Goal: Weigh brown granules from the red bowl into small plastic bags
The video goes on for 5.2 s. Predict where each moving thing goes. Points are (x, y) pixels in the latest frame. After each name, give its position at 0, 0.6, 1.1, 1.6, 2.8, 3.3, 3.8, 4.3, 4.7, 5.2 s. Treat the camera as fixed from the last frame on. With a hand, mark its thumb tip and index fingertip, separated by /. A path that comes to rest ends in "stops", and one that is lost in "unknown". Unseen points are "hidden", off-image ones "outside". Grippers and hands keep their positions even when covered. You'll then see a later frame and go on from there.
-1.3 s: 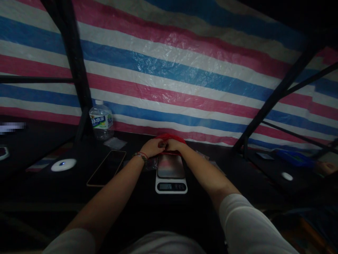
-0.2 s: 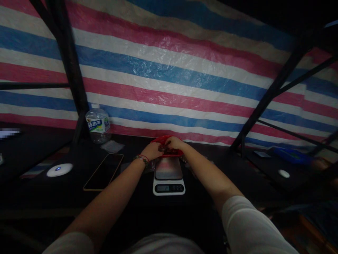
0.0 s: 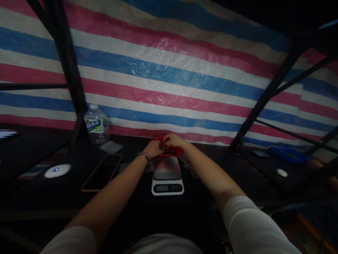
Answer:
left hand: (165, 150)/(165, 149) (166, 151)/(167, 147) (162, 145)/(160, 143) (160, 151)/(157, 149) (163, 147)/(160, 145) (163, 148)/(162, 145) (163, 150)/(161, 149) (166, 150)/(164, 148) stops
right hand: (165, 145)/(162, 145) (163, 141)/(162, 143) (164, 151)/(162, 150) (163, 152)/(161, 152) (161, 151)/(159, 149) (163, 152)/(161, 149) (166, 148)/(165, 148) (166, 146)/(163, 145) (164, 142)/(163, 141) (168, 142)/(167, 143)

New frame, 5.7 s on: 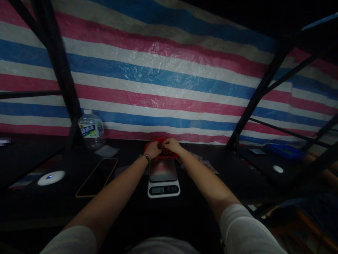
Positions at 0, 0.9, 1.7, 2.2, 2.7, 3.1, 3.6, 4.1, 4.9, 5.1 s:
small clear measuring cup: (160, 146) (161, 146) (164, 168) stops
small clear zip bag: hidden hidden hidden (144, 168) (152, 171) (160, 176) (166, 180) (145, 161) (156, 167) (159, 168)
right hand: (163, 145)/(162, 146) (165, 149)/(162, 143) (173, 162)/(174, 148) (180, 160)/(179, 149) (179, 160)/(177, 153) (165, 176)/(160, 179) (169, 186)/(165, 181) (164, 171)/(164, 158) (163, 170)/(163, 163) (165, 171)/(161, 162)

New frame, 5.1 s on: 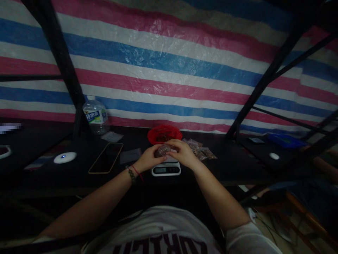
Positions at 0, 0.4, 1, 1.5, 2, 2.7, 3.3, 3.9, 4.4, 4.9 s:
small clear zip bag: (161, 152) (160, 152) (156, 158) (165, 161) (168, 152) (170, 157) (170, 155) (170, 152) (168, 154) (167, 158)
left hand: (166, 157)/(166, 147) (165, 156)/(165, 146) (154, 149)/(167, 151) (164, 158)/(173, 160) (170, 158)/(169, 151) (167, 149)/(167, 149) (165, 149)/(163, 148) (163, 147)/(163, 148) (163, 150)/(163, 150) (165, 151)/(165, 152)
right hand: (167, 153)/(164, 145) (171, 153)/(167, 140) (169, 154)/(167, 141) (171, 155)/(171, 156) (175, 149)/(175, 145) (176, 149)/(177, 152) (176, 146)/(177, 147) (176, 146)/(177, 147) (173, 149)/(174, 150) (170, 151)/(171, 153)

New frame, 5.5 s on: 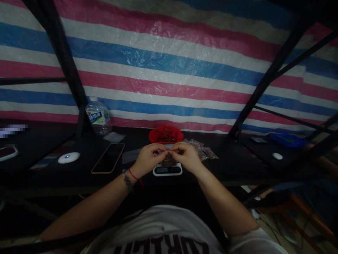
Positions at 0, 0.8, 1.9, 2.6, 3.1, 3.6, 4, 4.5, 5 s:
small clear zip bag: (169, 158) (168, 161) (166, 151) (169, 149) hidden hidden hidden (203, 147) (203, 147)
small clear zip bag: (129, 156) (129, 156) (129, 156) hidden hidden (139, 153) (143, 148) (164, 157) (168, 159)
left hand: (167, 152)/(168, 153) (168, 152)/(168, 152) (164, 146)/(162, 149) (160, 143)/(159, 141) (142, 160)/(143, 145) (142, 158)/(145, 146) (145, 143)/(151, 135) (165, 153)/(168, 151) (170, 162)/(170, 164)
right hand: (170, 152)/(170, 154) (169, 150)/(170, 153) (163, 160)/(162, 150) (169, 148)/(168, 147) unknown

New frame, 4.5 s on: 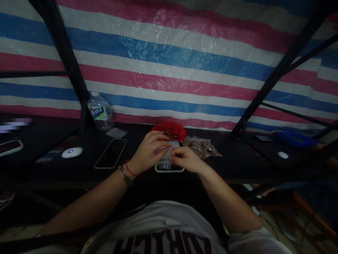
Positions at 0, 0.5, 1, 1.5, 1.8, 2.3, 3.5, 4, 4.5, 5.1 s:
small clear zip bag: (167, 155) (171, 157) (169, 158) (169, 159) (170, 160) (172, 161) (162, 158) (146, 130) (153, 123) (153, 128)
left hand: (168, 150)/(170, 148) (173, 159)/(172, 161) (173, 155)/(168, 165) (172, 157)/(168, 167) (173, 160)/(170, 169) (168, 158)/(163, 166) (166, 165)/(171, 149) (149, 133)/(147, 131) (158, 127)/(155, 124) (157, 132)/(154, 129)
right hand: (169, 158)/(174, 163) (169, 155)/(175, 160) (168, 161)/(171, 165) (168, 163)/(172, 167) (168, 166)/(172, 169) (176, 158)/(181, 164) (165, 158)/(162, 157) (184, 131)/(185, 125) (177, 127)/(176, 126) unknown

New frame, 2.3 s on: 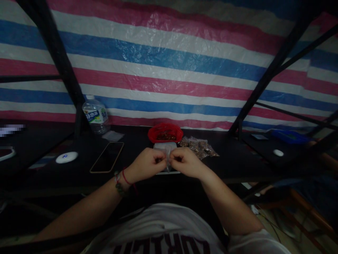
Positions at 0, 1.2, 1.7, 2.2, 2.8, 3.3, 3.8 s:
small clear zip bag: (168, 163) (159, 160) (143, 133) (150, 126) (150, 130) (147, 132) (148, 143)
left hand: (164, 161)/(159, 168) (163, 168)/(168, 151) (146, 136)/(144, 133) (155, 129)/(152, 126) (154, 134)/(151, 131) (152, 135)/(149, 131) (153, 149)/(155, 142)
right hand: (173, 160)/(178, 166) (162, 160)/(159, 160) (181, 133)/(182, 127) (175, 128)/(173, 128) unknown

